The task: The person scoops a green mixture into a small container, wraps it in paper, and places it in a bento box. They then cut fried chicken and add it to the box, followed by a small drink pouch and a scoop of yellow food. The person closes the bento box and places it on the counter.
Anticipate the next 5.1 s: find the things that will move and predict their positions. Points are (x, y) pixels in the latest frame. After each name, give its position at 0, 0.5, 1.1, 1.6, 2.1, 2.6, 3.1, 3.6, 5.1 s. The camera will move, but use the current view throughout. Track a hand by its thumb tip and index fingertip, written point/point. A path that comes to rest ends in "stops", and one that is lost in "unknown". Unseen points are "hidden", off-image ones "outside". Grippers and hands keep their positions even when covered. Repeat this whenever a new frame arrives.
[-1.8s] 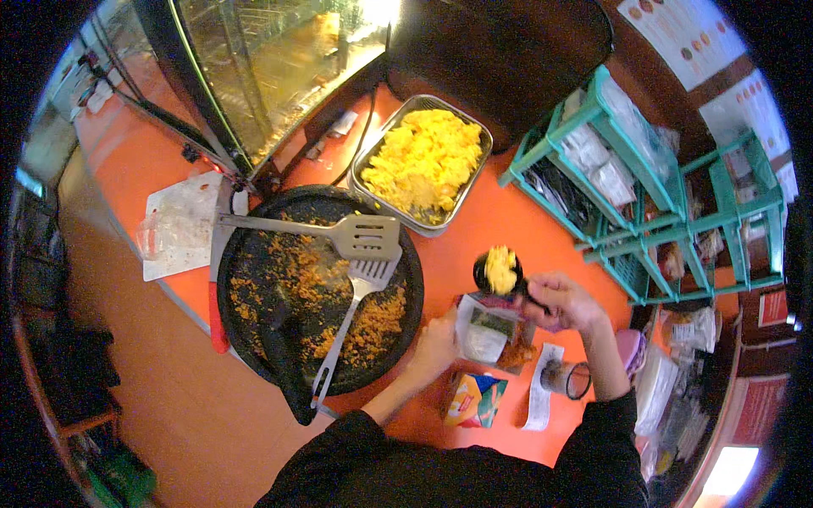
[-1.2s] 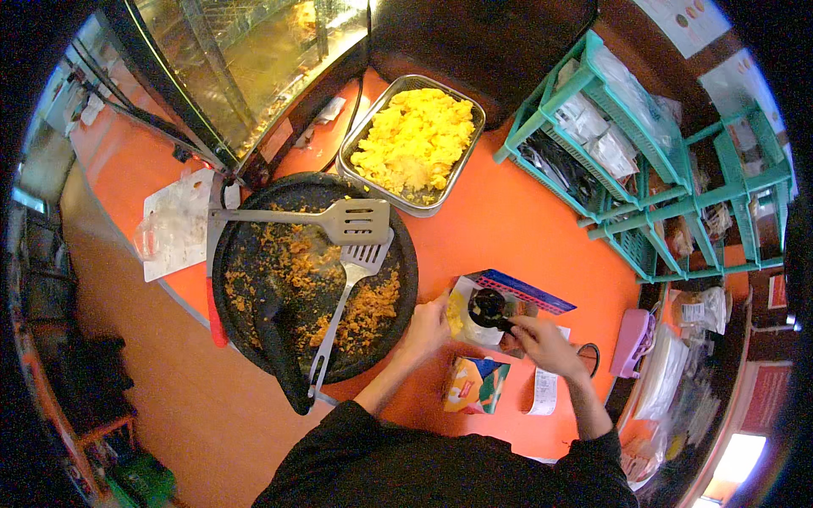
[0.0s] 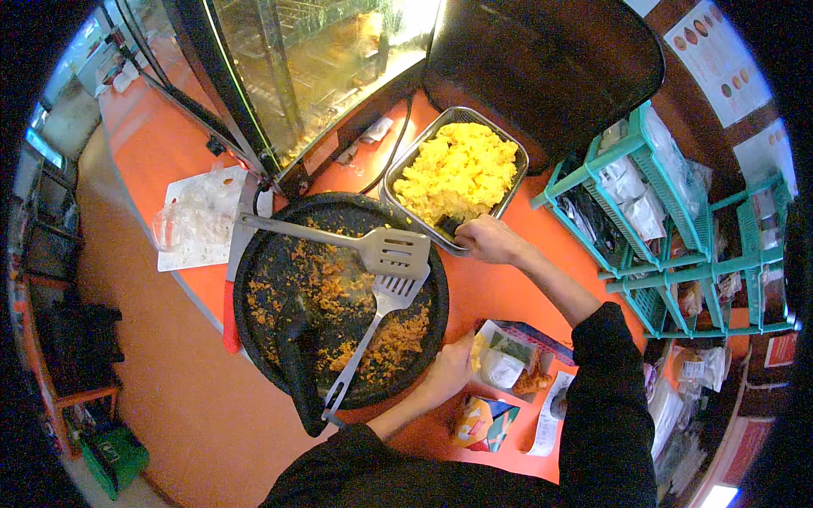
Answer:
black measuring scoop: (450, 225) (472, 212) (505, 349) (510, 348) (517, 358) (472, 193) (465, 209) (463, 218) (445, 195)
right hand: (467, 241)/(466, 241) (496, 218)/(492, 228) (523, 372)/(516, 369) (524, 365)/(522, 379) (548, 363)/(543, 374) (491, 219)/(488, 213) (486, 229)/(486, 228) (484, 219)/(483, 226) (476, 210)/(468, 207)

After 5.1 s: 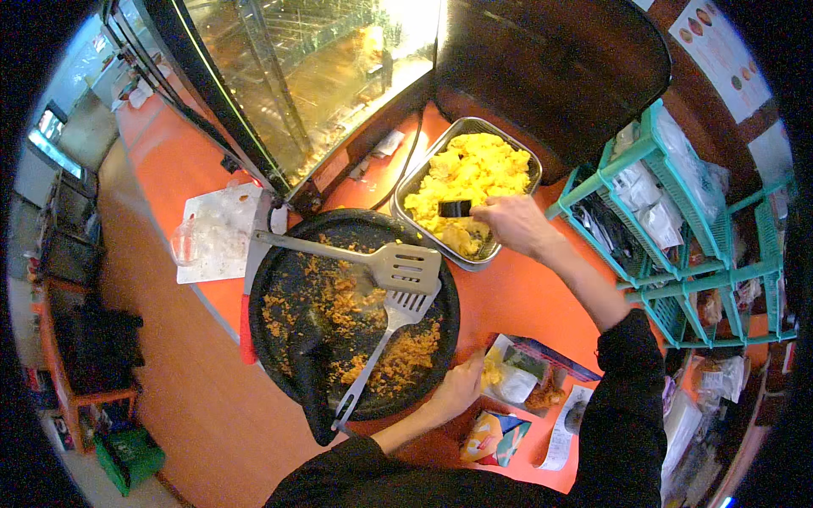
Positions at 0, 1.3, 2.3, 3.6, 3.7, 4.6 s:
black measuring scoop: (456, 208) (465, 243) (473, 231) (472, 224) (475, 224) (627, 410)
left hand: (478, 373)/(483, 355) (479, 372)/(481, 348) (458, 248)/(460, 233) outside outside (335, 411)/(345, 387)
right hand: (488, 224)/(479, 220) (486, 257)/(478, 251) (490, 230)/(484, 239) (498, 224)/(488, 233) (500, 224)/(490, 232) (634, 441)/(624, 434)

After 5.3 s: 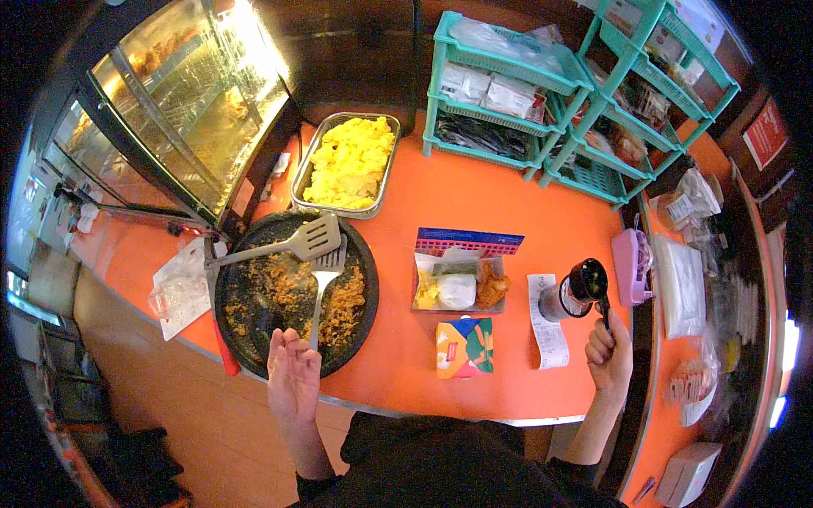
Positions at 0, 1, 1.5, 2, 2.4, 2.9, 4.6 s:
black measuring scoop: (589, 283) (356, 178) (367, 192) stops
printed cardboard meal box: (460, 279) (460, 279) (460, 279) (458, 276) (463, 253) (463, 257) (459, 269)
left hand: (273, 347)/(276, 325) (339, 347)/(338, 356) (384, 322)/(388, 300) (448, 265)/(410, 225) (426, 226)/(411, 200) (426, 217)/(424, 195) (445, 276)/(443, 245)
right hand: (615, 312)/(602, 307) (364, 177)/(371, 182) (537, 230)/(536, 216) (475, 252)/(517, 228) (480, 235)/(539, 199) (506, 233)/(510, 193) (483, 268)/(505, 252)

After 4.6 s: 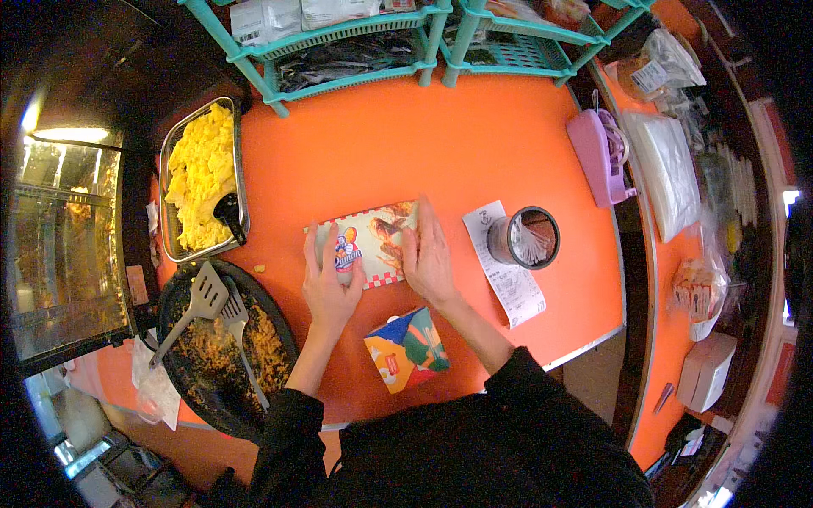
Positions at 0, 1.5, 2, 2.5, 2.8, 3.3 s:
printed cardboard meal box: (370, 246) (363, 236) (347, 230) (326, 188) (470, 175) (548, 343)
left hand: (357, 263)/(336, 228) (341, 268)/(324, 250) (332, 244)/(294, 228) (355, 186)/(345, 170) (444, 206)/(451, 191) (539, 357)/(517, 335)
right hand: (398, 236)/(421, 200) (376, 264)/(365, 215) (381, 238)/(375, 205) (678, 387)/(683, 394) (662, 398)/(660, 398) (657, 409)/(661, 408)

